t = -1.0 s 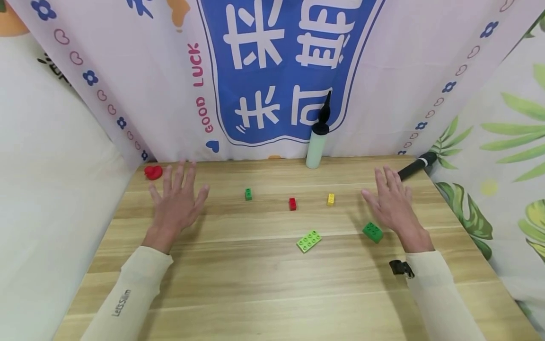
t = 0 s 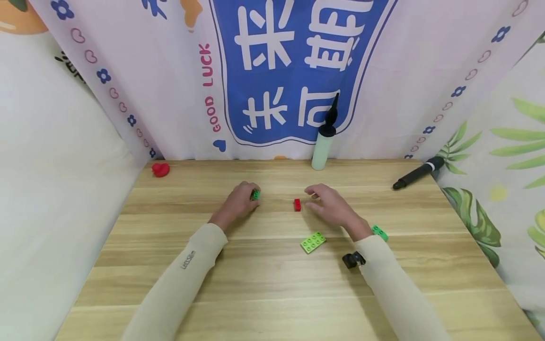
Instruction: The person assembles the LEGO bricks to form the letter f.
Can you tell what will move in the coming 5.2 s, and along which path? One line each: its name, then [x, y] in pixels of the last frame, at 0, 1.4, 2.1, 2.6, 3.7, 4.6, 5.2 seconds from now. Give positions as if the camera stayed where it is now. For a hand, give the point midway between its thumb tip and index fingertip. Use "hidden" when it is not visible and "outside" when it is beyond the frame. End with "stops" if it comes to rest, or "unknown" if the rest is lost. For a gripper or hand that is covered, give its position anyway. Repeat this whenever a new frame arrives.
small red brick: [297, 205] [296, 203] [276, 192] [262, 197] stops
right hand: [300, 196] [285, 205] [266, 195] [252, 198] stops

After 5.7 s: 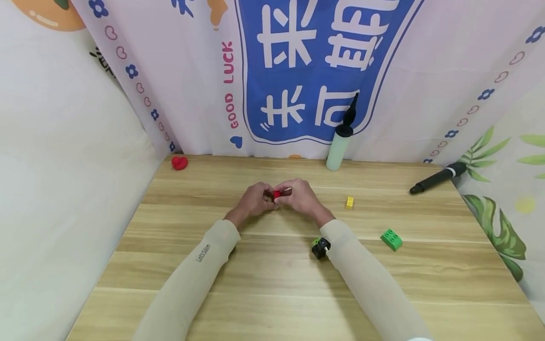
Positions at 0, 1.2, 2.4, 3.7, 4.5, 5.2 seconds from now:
lime green flat plate: [317, 242] [317, 242] [323, 241] [313, 200] [279, 190] [279, 193]
right hand: [267, 196] [267, 197] [313, 238] [304, 202] [269, 192] [268, 196]

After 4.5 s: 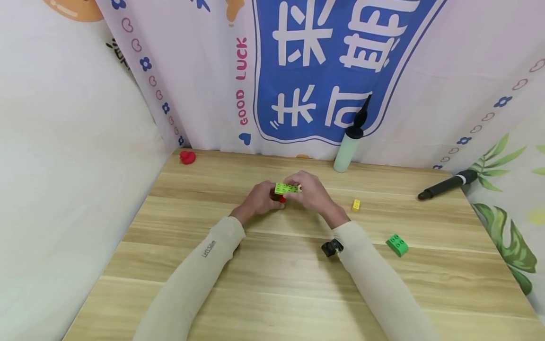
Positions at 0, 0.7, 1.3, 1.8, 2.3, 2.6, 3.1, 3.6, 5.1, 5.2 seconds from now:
right hand: [277, 191] [275, 195] [275, 195] [275, 194] [275, 195] [275, 195] [285, 188] [333, 183] [343, 205] [340, 204]

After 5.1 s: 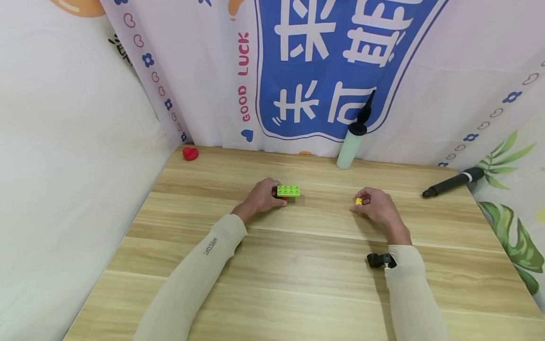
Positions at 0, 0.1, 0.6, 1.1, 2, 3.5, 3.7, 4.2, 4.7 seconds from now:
small yellow brick: [359, 201] [355, 200] [330, 186] [298, 182] [285, 184] stops
right hand: [345, 203] [343, 201] [319, 187] [287, 183] [274, 187] [274, 189] [274, 189] [276, 188] [322, 180]

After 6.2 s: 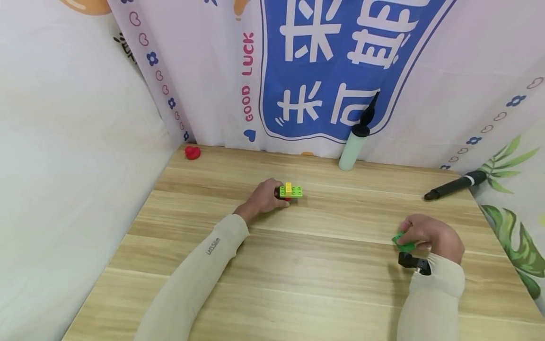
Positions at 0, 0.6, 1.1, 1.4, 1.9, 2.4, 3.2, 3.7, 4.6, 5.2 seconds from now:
large green brick: [404, 242] [397, 226] [371, 192] [344, 176] [306, 175] [294, 181] [293, 185] [293, 185] [295, 188] [304, 185]
right hand: [392, 239] [388, 220] [361, 189] [334, 175] [295, 174] [283, 181] [282, 185] [281, 185] [291, 193] [303, 192]

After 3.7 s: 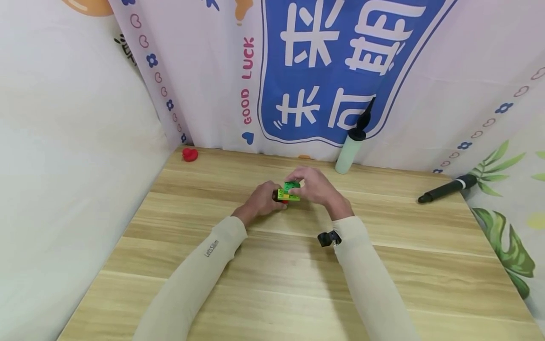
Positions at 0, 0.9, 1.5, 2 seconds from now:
small red brick: [284, 202] [285, 204] [295, 203] [298, 205]
lime green flat plate: [289, 196] [288, 199] [297, 197] [299, 200]
small yellow brick: [285, 194] [287, 198] [296, 192] [298, 196]
large green brick: [292, 187] [293, 190] [302, 187] [303, 193]
left hand: [278, 203] [278, 203] [288, 203] [289, 202]
right hand: [280, 187] [289, 195] [301, 194] [302, 201]

